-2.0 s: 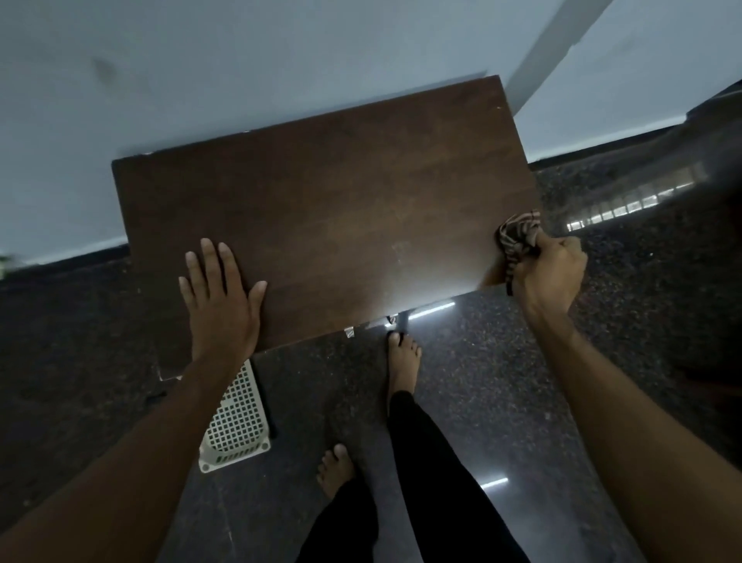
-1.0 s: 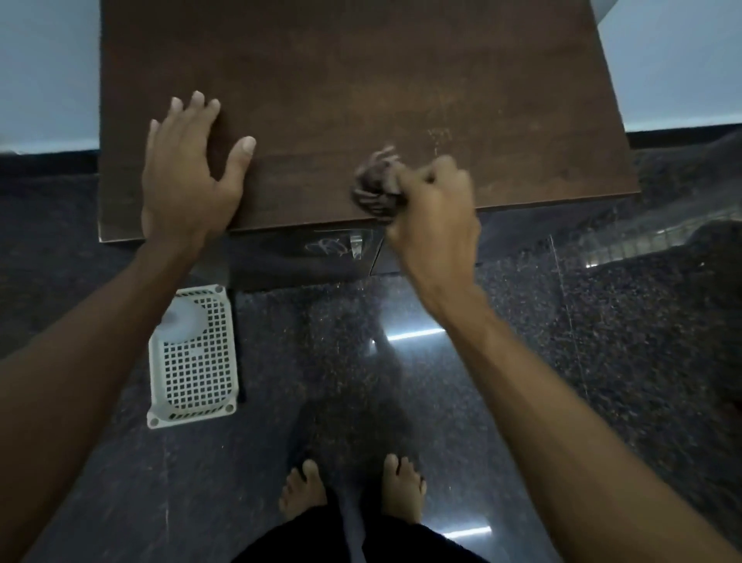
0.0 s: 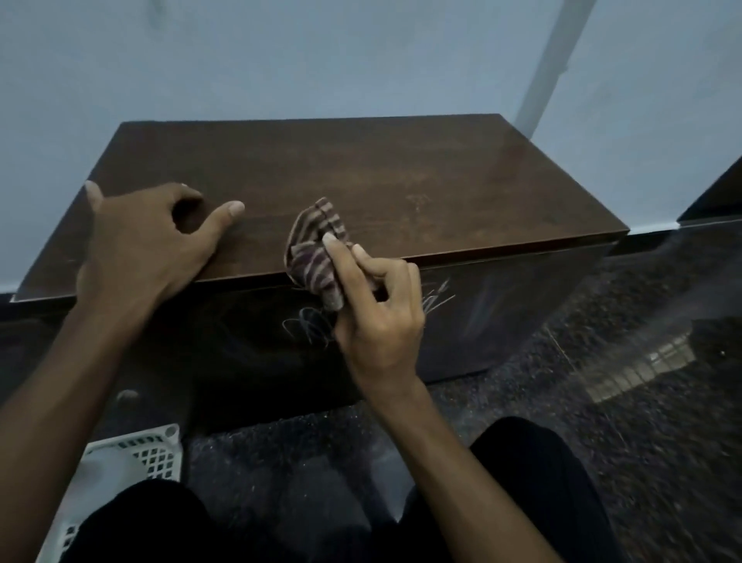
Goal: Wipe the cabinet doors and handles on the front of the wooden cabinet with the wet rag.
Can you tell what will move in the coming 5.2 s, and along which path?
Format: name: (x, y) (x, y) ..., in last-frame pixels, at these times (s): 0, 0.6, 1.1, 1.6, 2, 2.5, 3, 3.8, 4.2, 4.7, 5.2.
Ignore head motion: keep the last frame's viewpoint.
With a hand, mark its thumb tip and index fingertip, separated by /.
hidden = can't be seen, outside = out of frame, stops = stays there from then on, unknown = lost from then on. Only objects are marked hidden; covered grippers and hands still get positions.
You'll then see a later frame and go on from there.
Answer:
brown striped rag: (317, 251) (457, 242) (78, 308) (286, 338) (219, 331) (296, 383) (222, 366) (218, 385) (273, 329) (297, 359) (292, 347)
left hand: (240, 195)/(199, 197) (219, 204)/(194, 198) (155, 173)/(180, 192) (175, 182)/(184, 189) (229, 275)/(234, 226) (233, 278)/(242, 220) (236, 289)/(249, 225) (235, 287)/(246, 227) (236, 295)/(250, 227) (271, 293)/(244, 230) (268, 291)/(244, 228)
right hand: (359, 267)/(340, 235) (466, 275)/(481, 231) (142, 295)/(107, 269) (287, 355)/(293, 328) (230, 340)/(244, 322) (298, 391)/(311, 381) (232, 375)/(237, 353) (230, 406)/(232, 380) (284, 313)/(300, 316) (309, 346)/(328, 343) (303, 341)/(315, 335)

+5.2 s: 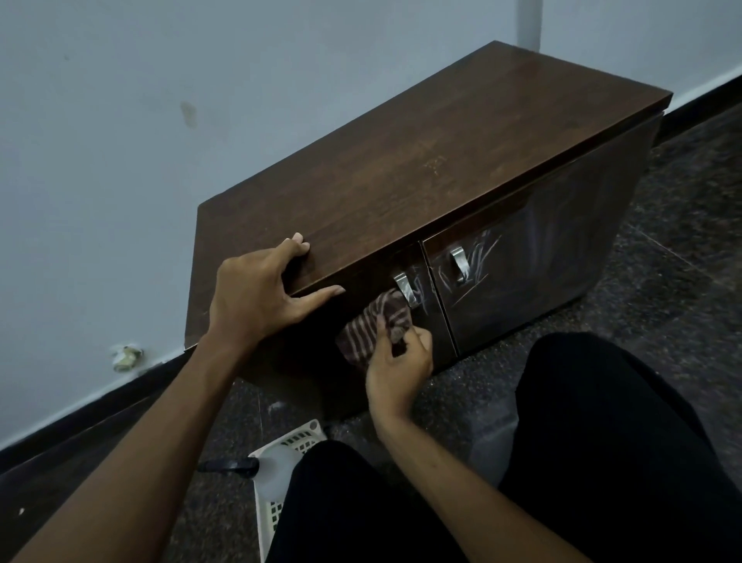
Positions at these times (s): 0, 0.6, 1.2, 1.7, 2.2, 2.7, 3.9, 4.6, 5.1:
brown striped rag: (373, 327) (384, 345) (416, 348) (430, 296) (431, 284) (424, 273) (401, 314) (429, 331) (407, 287)
right hand: (380, 320)/(389, 312) (395, 352)/(400, 328) (422, 354)/(434, 325) (459, 313)/(443, 280) (457, 295)/(431, 270) (451, 277)/(421, 257) (408, 317)/(408, 284) (436, 329)/(444, 307) (411, 285)/(413, 261)

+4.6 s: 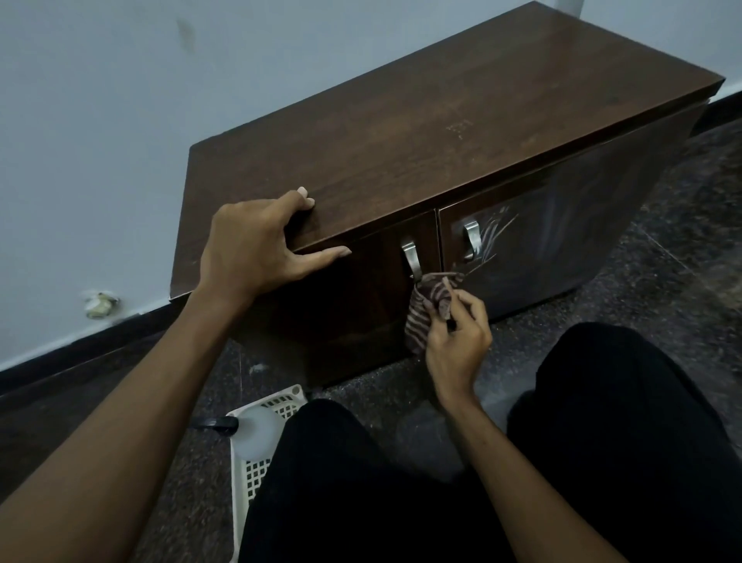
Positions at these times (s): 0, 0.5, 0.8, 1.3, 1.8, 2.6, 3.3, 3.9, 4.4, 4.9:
brown striped rag: (429, 306) (417, 257) (426, 282) (423, 263) (431, 306) (384, 319) (371, 292) (369, 288) (433, 317) (318, 364)
right hand: (436, 305)/(447, 283) (421, 256)/(427, 229) (436, 285)/(440, 257) (428, 263)/(431, 233) (442, 303)/(442, 281) (393, 321)/(404, 295) (372, 308)/(402, 261) (370, 306)/(398, 259) (443, 312)/(442, 325) (317, 347)/(331, 360)

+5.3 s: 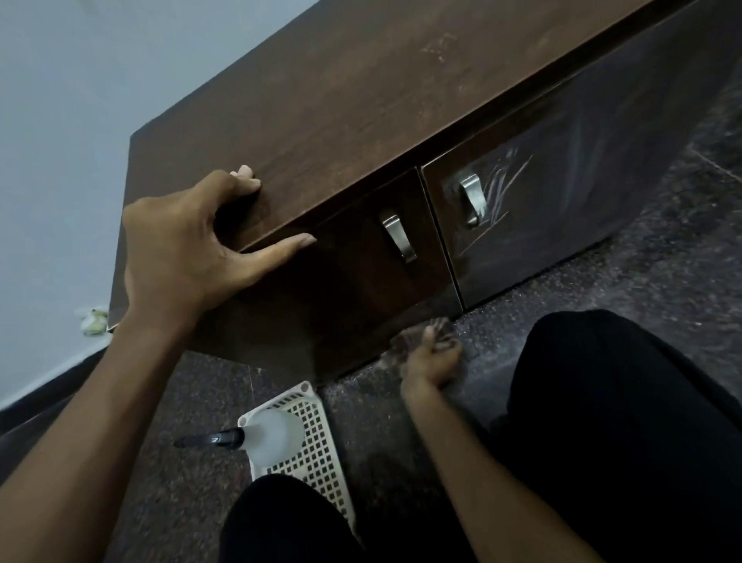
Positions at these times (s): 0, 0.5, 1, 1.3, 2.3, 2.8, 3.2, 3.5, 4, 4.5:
brown striped rag: (417, 342) (421, 324) (326, 373) (411, 328) (435, 264) (412, 239) (415, 234) (425, 266) (469, 189) (541, 155)
right hand: (428, 327)/(434, 339) (430, 312)/(440, 317) (330, 356)/(345, 356) (419, 318)/(423, 330) (454, 241)/(445, 269) (435, 217)/(425, 246) (431, 207)/(427, 227) (439, 241)/(435, 260) (475, 174)/(492, 133) (563, 177)/(574, 111)

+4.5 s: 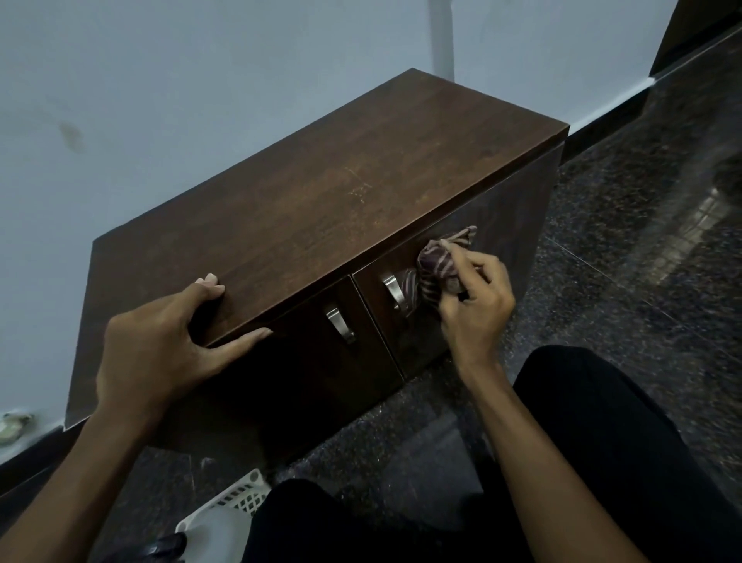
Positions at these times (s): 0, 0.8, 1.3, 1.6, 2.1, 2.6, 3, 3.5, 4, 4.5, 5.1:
brown striped rag: (438, 262) (412, 276) (421, 277) (428, 309) (381, 357) (362, 327) (363, 332) (369, 321) (369, 331) (370, 333) (366, 328)
right hand: (455, 276)/(453, 237) (427, 280)/(423, 255) (447, 287)/(417, 259) (454, 334)/(429, 292) (390, 364)/(390, 332) (368, 331)/(378, 303) (367, 346)/(379, 307) (351, 339)/(376, 301) (366, 346)/(373, 314) (370, 346)/(375, 312) (363, 340)/(372, 308)

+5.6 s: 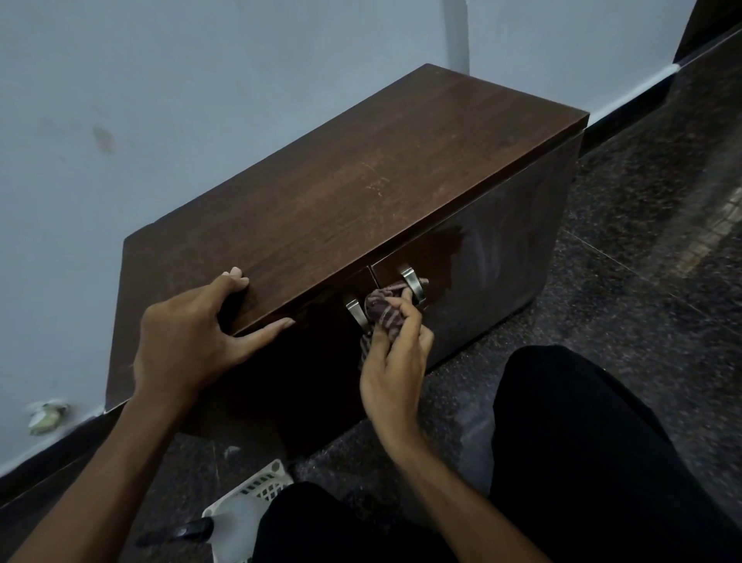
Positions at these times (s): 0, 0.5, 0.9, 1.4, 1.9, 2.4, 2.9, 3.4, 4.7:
brown striped rag: (384, 313) (384, 319) (388, 323) (424, 351) (399, 291) (408, 335) (411, 306) (418, 343) (425, 372)
right hand: (381, 330)/(385, 301) (383, 334)/(383, 306) (386, 339)/(388, 311) (437, 348)/(453, 332) (395, 284)/(407, 260) (419, 316)/(423, 310) (413, 300)/(426, 276) (427, 329)/(440, 321) (431, 352)/(443, 353)

